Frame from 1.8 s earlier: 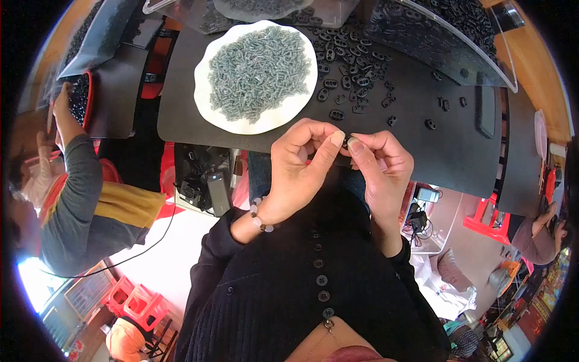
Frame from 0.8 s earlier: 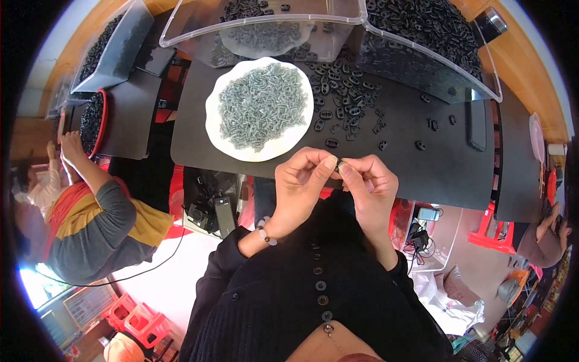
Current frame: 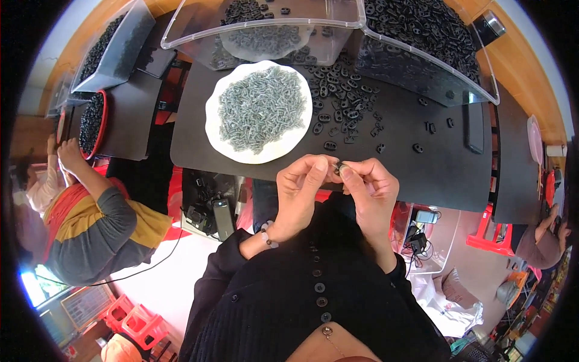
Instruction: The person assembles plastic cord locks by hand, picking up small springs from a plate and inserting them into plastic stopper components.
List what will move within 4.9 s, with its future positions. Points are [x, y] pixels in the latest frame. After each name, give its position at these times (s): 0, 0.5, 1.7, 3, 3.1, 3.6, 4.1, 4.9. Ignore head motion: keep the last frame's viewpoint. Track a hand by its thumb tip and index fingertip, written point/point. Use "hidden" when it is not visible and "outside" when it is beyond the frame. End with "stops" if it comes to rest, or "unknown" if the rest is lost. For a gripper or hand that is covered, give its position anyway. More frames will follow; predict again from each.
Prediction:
black cord lock plunger: [338, 167] [378, 172] [384, 172] [390, 165] [389, 166] [385, 167] stops
small metal spring: [332, 164] [373, 168] [380, 169] [388, 161] [386, 163] [382, 163] stops
black oval cord lock housing: [330, 146] [330, 146] [330, 146] [330, 146] [330, 146] [339, 155] [346, 163] [348, 166]
left hand: [319, 162]/[335, 162] [334, 156]/[337, 145] [355, 124]/[350, 112] [338, 160]/[339, 136] [352, 171]/[355, 150] [346, 167]/[352, 151] [343, 176]/[345, 157] [344, 175]/[352, 160]
right hand: [346, 173]/[344, 169] [381, 174]/[379, 171] [387, 174]/[385, 169] [395, 168]/[394, 163] [395, 168]/[392, 164] [389, 169]/[387, 165] stops

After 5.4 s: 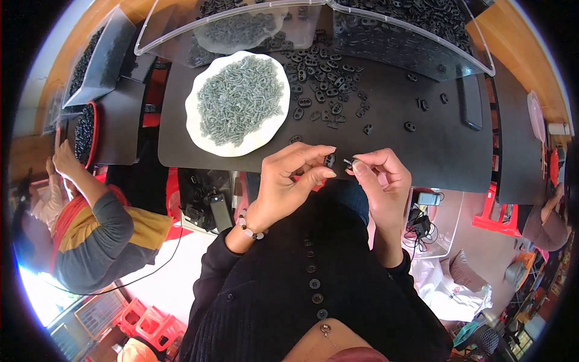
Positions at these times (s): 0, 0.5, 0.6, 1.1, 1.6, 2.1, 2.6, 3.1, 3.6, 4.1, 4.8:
black cord lock plunger: [353, 166] [345, 172] [345, 172] [344, 172] [342, 174] [340, 173] [338, 180] [340, 193] [340, 199] hidden hidden
small metal spring: [347, 162] [339, 170] [338, 169] [339, 170] [336, 172] hidden hidden hidden hidden hidden hidden
black oval cord lock housing: [329, 160] [327, 165] [328, 166] [328, 168] [326, 168] [328, 172] [326, 179] [328, 192] [329, 199] [330, 203] [320, 175]
left hand: [328, 171]/[331, 151] [325, 175]/[329, 154] [325, 176]/[329, 155] [327, 179]/[329, 157] [326, 180]/[328, 160] [329, 183]/[332, 161] [329, 189]/[330, 166] [328, 204]/[331, 178] [332, 207]/[337, 182] [330, 212]/[338, 190] [324, 187]/[325, 162]
right hand: [356, 165]/[356, 162] [349, 171]/[349, 168] [348, 170]/[349, 167] [347, 172]/[348, 169] [345, 173]/[347, 172] [343, 174]/[344, 172] [342, 181]/[342, 175] [344, 189]/[322, 183] [346, 198]/[327, 195] [345, 204]/[330, 205] [352, 162]/[324, 167]

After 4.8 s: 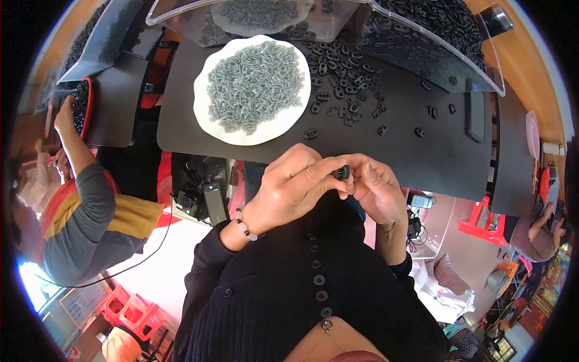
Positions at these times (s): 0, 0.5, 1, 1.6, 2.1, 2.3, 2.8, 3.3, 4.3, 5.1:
black oval cord lock housing: [341, 173] [342, 170] [344, 105] hidden hidden hidden hidden hidden hidden hidden
black oval cord lock housing: [354, 107] [354, 107] [354, 107] [354, 107] [354, 107] [354, 107] [354, 107] [355, 104] [332, 135] [332, 137]
left hand: [337, 184]/[345, 159] [338, 182]/[343, 158] [340, 119]/[343, 93] outside [306, 162]/[311, 153] [311, 169]/[315, 163] [316, 164]/[319, 159] [315, 161]/[318, 156] [332, 146]/[331, 132] [334, 142]/[334, 127]
right hand: [368, 161]/[338, 163] [367, 159]/[343, 162] [367, 156]/[345, 161] [369, 156]/[346, 161] [352, 136]/[346, 134] [369, 114]/[370, 109] [363, 113]/[364, 104] [364, 111]/[363, 99] [340, 137]/[337, 129] [373, 141]/[369, 134]

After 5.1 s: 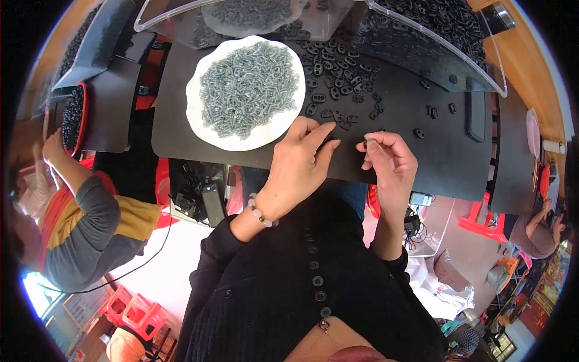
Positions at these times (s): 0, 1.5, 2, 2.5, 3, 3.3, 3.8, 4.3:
black cord lock plunger: hidden [346, 131] [275, 113] [301, 136] [340, 152] [338, 157] [339, 162] [343, 160]
small metal spring: hidden hidden [272, 110] [297, 130] [330, 154] [334, 156] stops
left hand: [332, 145]/[331, 129] [250, 94]/[249, 89] [266, 112]/[263, 111] [291, 134]/[290, 132] [322, 153]/[318, 151] [327, 157]/[323, 153] [328, 164]/[327, 160] [324, 161]/[324, 158]
right hand: [372, 144]/[367, 136] [351, 133]/[348, 120] [282, 116]/[280, 108] [308, 133]/[304, 124] [346, 156]/[343, 140] [346, 159]/[342, 146] [347, 166]/[342, 152] [350, 160]/[345, 149]

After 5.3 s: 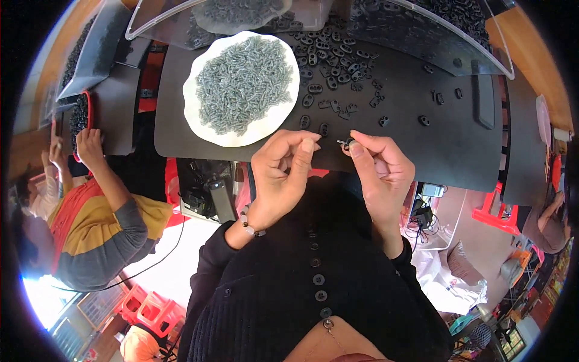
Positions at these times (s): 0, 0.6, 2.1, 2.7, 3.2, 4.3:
black oval cord lock housing: [323, 129] [323, 129] [335, 155] [339, 171] [344, 191] [342, 189]
black cord lock plunger: [349, 145] [382, 140] [344, 156] [347, 171] [352, 191] hidden
small metal spring: [341, 142] [375, 137] hidden hidden hidden hidden
left hand: [312, 145]/[316, 140] [322, 144]/[317, 121] [330, 165]/[335, 144] [333, 180]/[337, 157] [331, 195]/[347, 173] [333, 195]/[347, 172]
right hand: [355, 148]/[352, 136] [386, 146]/[387, 134] [351, 160]/[348, 148] [352, 176]/[347, 160] [355, 194]/[335, 184] [354, 188]/[332, 184]

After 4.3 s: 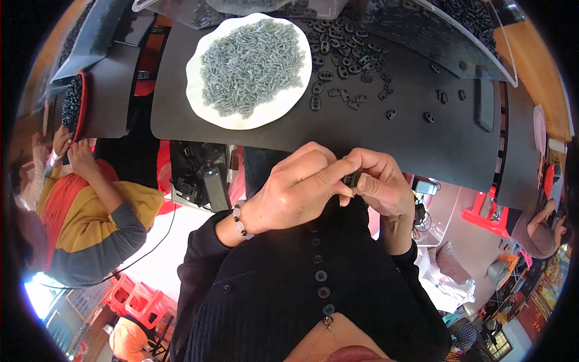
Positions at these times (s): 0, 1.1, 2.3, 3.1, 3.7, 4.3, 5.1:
black cord lock plunger: [353, 105] [353, 105] [345, 108] [360, 103] [362, 105] [338, 101] [273, 99]
small metal spring: hidden hidden hidden hidden [233, 59] [245, 66] [273, 90]
left hand: [338, 185]/[357, 162] outside [245, 98]/[238, 83] [240, 74]/[239, 72] [231, 64]/[233, 61] [240, 70]/[245, 69] [264, 88]/[264, 88]
right hand: [364, 179]/[339, 174] [368, 140]/[353, 138] [354, 109]/[359, 104] [365, 108]/[366, 104] [367, 110]/[368, 106] [343, 104]/[339, 93] [282, 94]/[282, 98]

